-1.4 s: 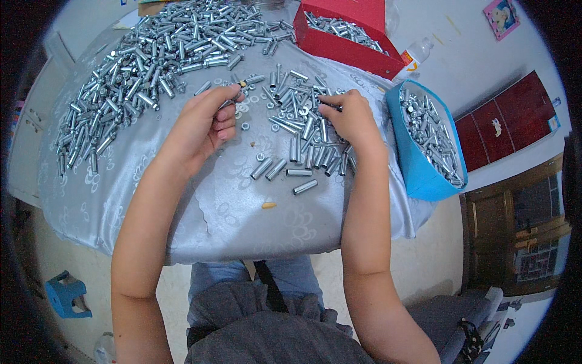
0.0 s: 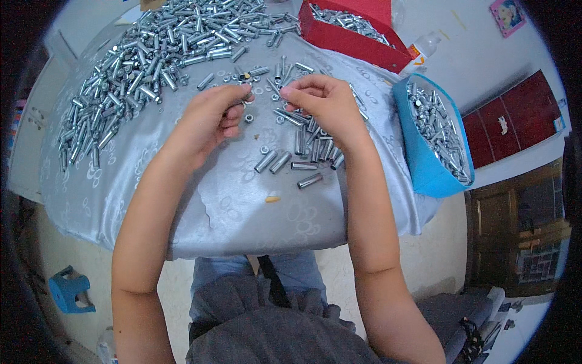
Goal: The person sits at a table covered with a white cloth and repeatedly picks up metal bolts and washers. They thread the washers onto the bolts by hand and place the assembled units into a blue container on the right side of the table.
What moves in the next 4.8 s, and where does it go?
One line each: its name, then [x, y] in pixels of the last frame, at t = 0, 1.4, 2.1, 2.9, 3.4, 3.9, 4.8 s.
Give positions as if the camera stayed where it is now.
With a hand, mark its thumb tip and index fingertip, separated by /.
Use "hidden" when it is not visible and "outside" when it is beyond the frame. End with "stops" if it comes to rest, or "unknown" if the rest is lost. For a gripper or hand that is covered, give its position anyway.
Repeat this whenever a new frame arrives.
steel hex nut: hidden [263, 114] [257, 100] [258, 106] [252, 103] [253, 104] [254, 111]
right hand: [286, 93]/[288, 92] [268, 108]/[264, 100] [267, 97]/[258, 90] [267, 102]/[255, 98] [259, 120]/[261, 101] [267, 118]/[268, 98] [254, 124]/[255, 105]

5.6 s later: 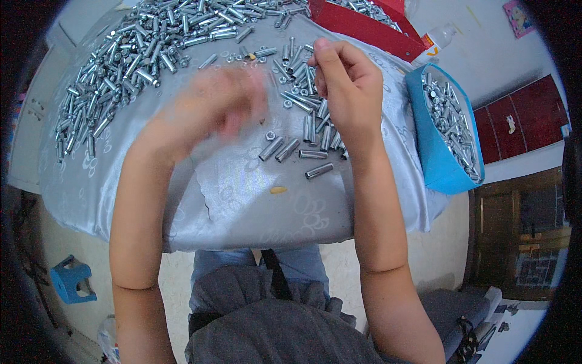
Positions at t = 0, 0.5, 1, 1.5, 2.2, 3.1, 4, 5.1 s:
hollow steel sleeve: [270, 148] [270, 150] [261, 116] hidden hidden [278, 80] [286, 88] [211, 66]
threaded steel bolt: hidden hidden hidden hidden hidden [246, 42] [239, 88] [221, 60]
left hand: [255, 87]/[258, 93] [204, 39]/[176, 16] [213, 65]/[219, 47] [222, 76]/[220, 62] [253, 88]/[250, 81] [247, 48]/[256, 48] [269, 80]/[261, 90] [223, 44]/[219, 62]
right hand: [321, 45]/[311, 63] [284, 147]/[282, 133] [276, 119]/[274, 105] [296, 85]/[296, 70] [305, 106]/[313, 97] [272, 92]/[274, 79] [278, 95]/[280, 73] [295, 85]/[297, 64]

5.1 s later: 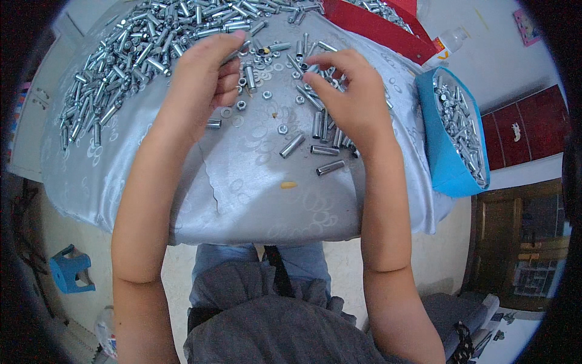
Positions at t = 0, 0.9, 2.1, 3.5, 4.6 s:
hollow steel sleeve: [229, 56] hidden hidden hidden [259, 88]
threaded steel bolt: [238, 51] hidden hidden hidden [266, 86]
left hand: [241, 36]/[236, 54] [244, 36]/[241, 48] [274, 56]/[269, 81] [272, 60]/[268, 82] [275, 68]/[276, 93]
right hand: [310, 81]/[313, 60] [251, 118]/[254, 101] [297, 76]/[297, 69] [321, 91]/[331, 84] [287, 76]/[285, 75]

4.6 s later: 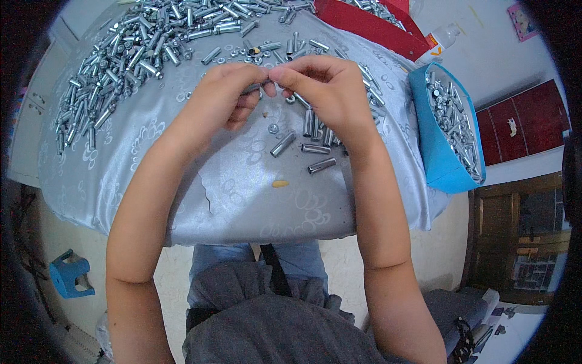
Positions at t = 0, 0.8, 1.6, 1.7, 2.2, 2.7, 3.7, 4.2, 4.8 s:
hollow steel sleeve: [249, 88] hidden [245, 88] [247, 88] [252, 89] [258, 90] [247, 76] [251, 81] [256, 88]
threaded steel bolt: [256, 86] hidden [253, 85] [256, 84] [263, 84] [261, 89] [253, 75] [251, 74] [260, 87]
left hand: [264, 68]/[266, 93] [256, 48]/[258, 72] [260, 62]/[259, 90] [260, 63]/[259, 91] [271, 53]/[266, 87] [266, 46]/[276, 62] [258, 37]/[257, 68] [259, 38]/[255, 70] [267, 51]/[265, 76]
right hand: [277, 76]/[275, 75] [288, 81]/[288, 76] [273, 79]/[268, 72] [275, 76]/[268, 72] [276, 77]/[267, 81] [285, 80]/[266, 76] [268, 90]/[273, 67] [275, 94]/[276, 72] [270, 94]/[273, 82]

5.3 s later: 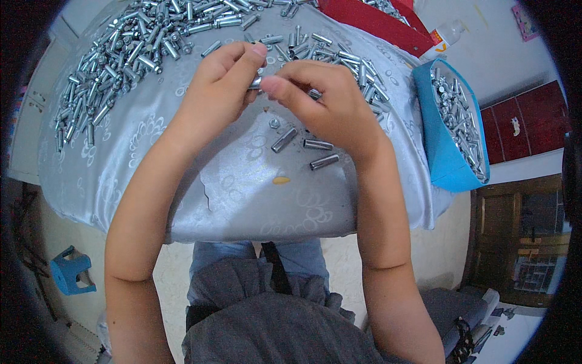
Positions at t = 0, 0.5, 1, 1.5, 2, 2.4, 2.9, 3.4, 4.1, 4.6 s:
hollow steel sleeve: [255, 83] [250, 80] [260, 88] [270, 97] [282, 107] hidden hidden hidden hidden hidden
threaded steel bolt: [257, 83] [257, 80] [266, 88] [277, 98] [288, 108] hidden hidden hidden hidden hidden
steel hex nut: [270, 79] [267, 79] [266, 90] [281, 99] [296, 109] hidden hidden hidden hidden hidden
hollow steel sleeve: [284, 139] [284, 139] [284, 139] [284, 139] [284, 139] [284, 139] [284, 139] [284, 139] [250, 76] [248, 36]
threaded steel bolt: hidden hidden hidden hidden hidden [303, 91] [303, 91] [303, 91] [295, 79] [270, 70]
left hand: [265, 46]/[265, 70] [258, 41]/[261, 69] [263, 57]/[257, 57] [247, 40]/[251, 48] [289, 106]/[290, 108] [184, 1]/[206, 10] [190, 16]/[198, 16] [266, 76]/[264, 68] [273, 80]/[269, 71] [248, 39]/[245, 41]
right hand: [270, 104]/[279, 83] [273, 89]/[276, 69] [267, 68]/[272, 114] [261, 71]/[271, 104] [341, 25]/[339, 61] [355, 25]/[356, 56] [339, 28]/[343, 59] [321, 72]/[331, 74] [307, 87]/[312, 79] [280, 84]/[281, 82]

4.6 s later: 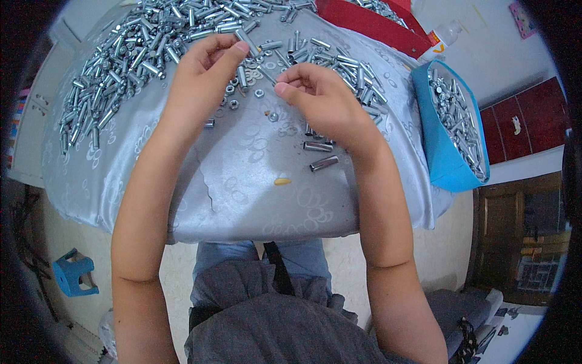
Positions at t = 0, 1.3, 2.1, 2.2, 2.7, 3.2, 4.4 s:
hollow steel sleeve: [246, 43] [270, 68] [216, 41] [216, 39] [221, 41] [236, 49] [254, 60]
threaded steel bolt: [268, 76] [264, 69] [227, 37] [228, 35] [231, 36] [246, 46] [261, 57]
left hand: [247, 46]/[244, 47] [260, 73]/[250, 81] [204, 26]/[212, 75] [202, 26]/[215, 72] [209, 27]/[220, 70] [227, 32]/[228, 77] [249, 37]/[244, 82]
right hand: [279, 89]/[279, 86] [293, 55]/[276, 62] [279, 80]/[270, 66] [272, 83]/[261, 69] [272, 92]/[271, 82] [279, 81]/[280, 70] [285, 60]/[283, 58]

